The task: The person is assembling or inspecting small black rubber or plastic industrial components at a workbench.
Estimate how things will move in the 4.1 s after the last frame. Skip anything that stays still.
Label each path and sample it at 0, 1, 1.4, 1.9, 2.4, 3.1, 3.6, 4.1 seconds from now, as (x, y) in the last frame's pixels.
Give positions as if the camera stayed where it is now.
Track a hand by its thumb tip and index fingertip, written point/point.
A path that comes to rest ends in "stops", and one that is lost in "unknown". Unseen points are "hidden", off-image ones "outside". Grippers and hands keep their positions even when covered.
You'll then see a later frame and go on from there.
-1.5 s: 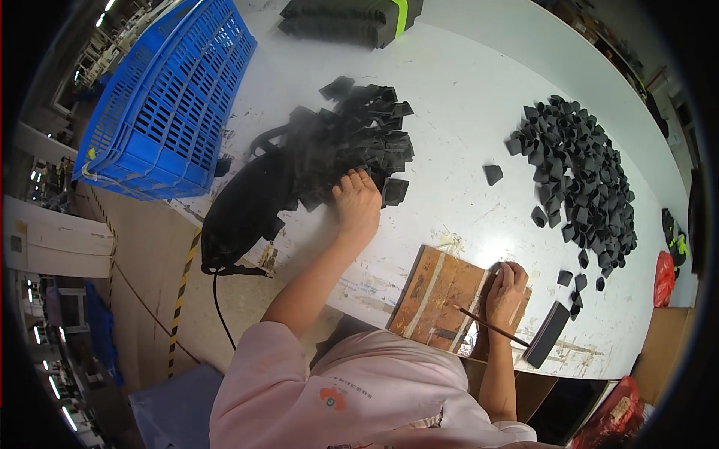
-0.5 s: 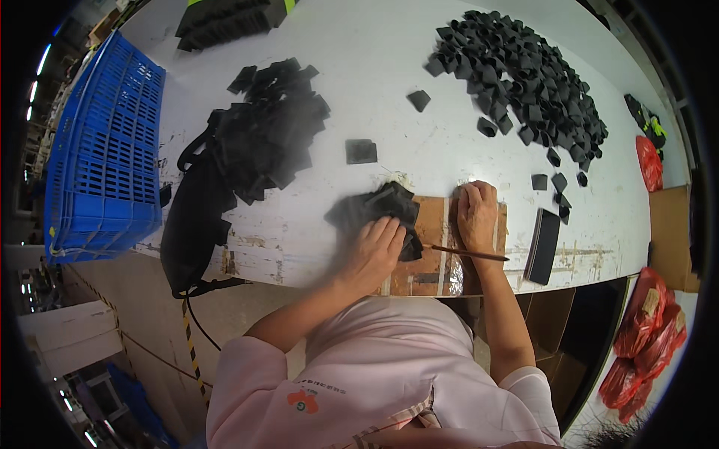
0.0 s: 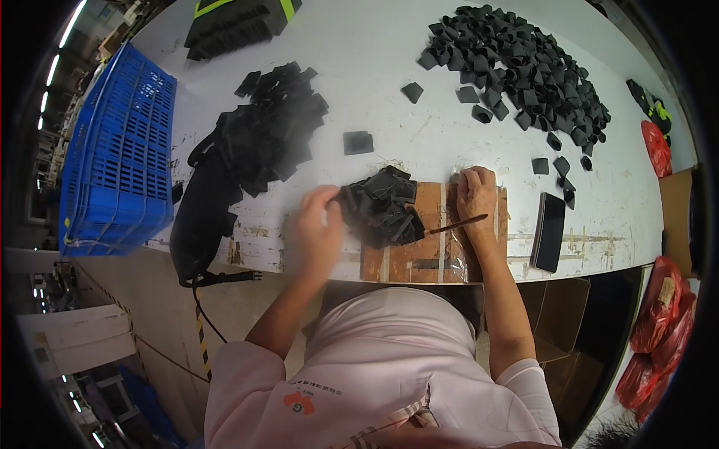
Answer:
small black fabric sleeve: hidden hidden (424, 255) (428, 242) (432, 244) (439, 257) (452, 218) (443, 245)
left hand: (336, 205)/(335, 192) (374, 210)/(377, 209) (404, 251)/(408, 231) (428, 254)/(427, 252) (426, 253)/(425, 250) (426, 258)/(422, 257) (435, 241)/(432, 240) (426, 242)/(427, 230)
right hand: (466, 180)/(465, 174) (464, 225)/(465, 226) (429, 267)/(438, 252) (439, 266)/(442, 252) (442, 255)/(442, 248) (446, 253)/(442, 257) (451, 242)/(454, 237) (465, 235)/(461, 252)

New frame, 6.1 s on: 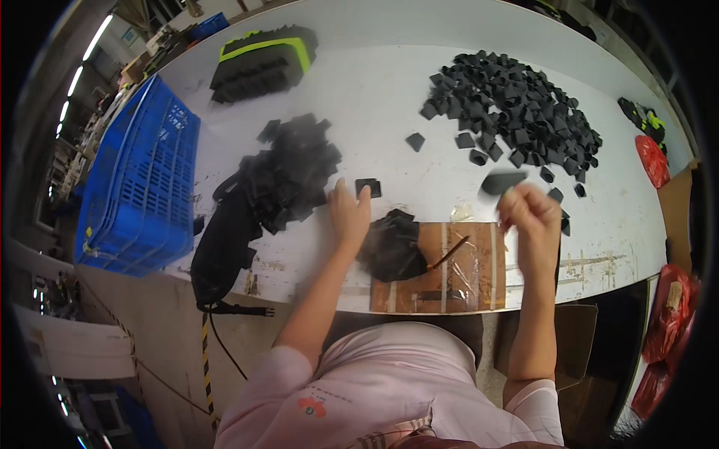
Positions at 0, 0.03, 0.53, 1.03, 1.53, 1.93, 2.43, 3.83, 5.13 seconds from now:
small black fabric sleeve: (502, 182) (509, 166) (536, 184) stops
small black fabric sleeve: (368, 187) (368, 187) (428, 280) (439, 292) (435, 262) (435, 270) (449, 242) (444, 236) hidden
left hand: (373, 195)/(361, 189) (365, 189)/(347, 182) (420, 257)/(422, 253) (425, 280)/(431, 279) (425, 266)/(426, 263) (429, 266)/(428, 254) (436, 234)/(445, 223) (444, 236)/(442, 231) (409, 225)/(406, 220)
right hand: (500, 201)/(498, 209) (515, 182)/(507, 193) (432, 269)/(430, 266) (446, 280)/(440, 278) (440, 275)/(445, 267) (453, 273)/(452, 277) (468, 225)/(463, 246) (461, 247)/(470, 234) (455, 272)/(456, 272)

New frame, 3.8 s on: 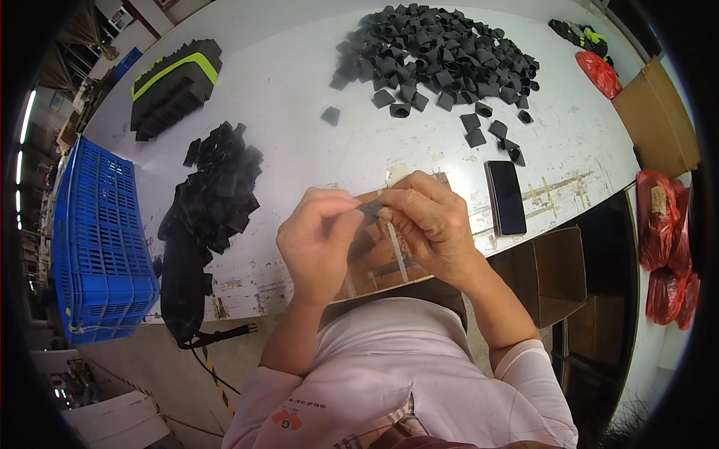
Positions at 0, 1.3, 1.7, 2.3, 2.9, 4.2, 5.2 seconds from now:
small black fabric sleeve: hidden (344, 200) (375, 234) (374, 204) (360, 219) hidden (444, 129)
left hand: (361, 214)/(356, 210) (339, 207)/(334, 203) (368, 247)/(365, 241) (340, 208)/(347, 190) (342, 203)/(343, 194) (311, 242)/(303, 226) (352, 260)/(349, 254)
right hand: (386, 219)/(390, 203) (397, 244)/(400, 243) (388, 246)/(391, 234) (380, 180)/(381, 206) (369, 243)/(385, 209) (399, 228)/(394, 238) (372, 268)/(371, 256)

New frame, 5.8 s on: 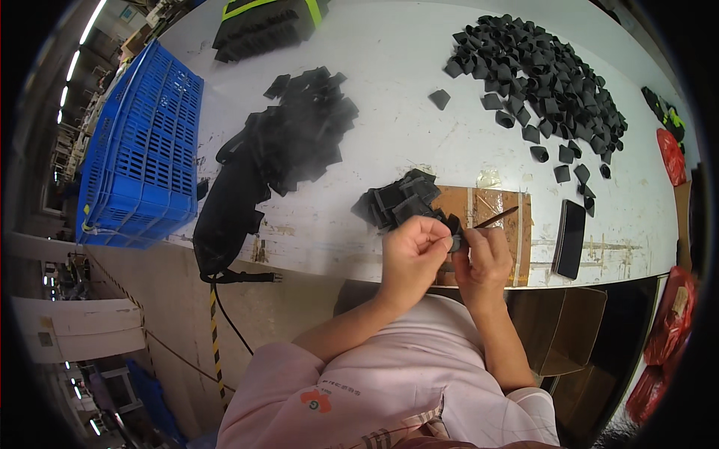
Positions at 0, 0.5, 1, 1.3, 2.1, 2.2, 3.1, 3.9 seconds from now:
small black fabric sleeve: (455, 235) (481, 233) (501, 220) (481, 211) (487, 209) (478, 207) (518, 175) hidden
left hand: (447, 240)/(446, 233) (460, 220)/(469, 204) (494, 212)/(496, 178) (451, 188)/(465, 180) (475, 205)/(472, 196) (464, 198)/(462, 197) (437, 177)/(438, 167) (411, 227)/(405, 209)
right hand: (457, 247)/(463, 236) (501, 223)/(490, 241) (514, 209)/(516, 196) (479, 232)/(497, 207) (491, 217)/(502, 203) (488, 215)/(500, 201) (529, 183)/(530, 172) (460, 254)/(453, 259)

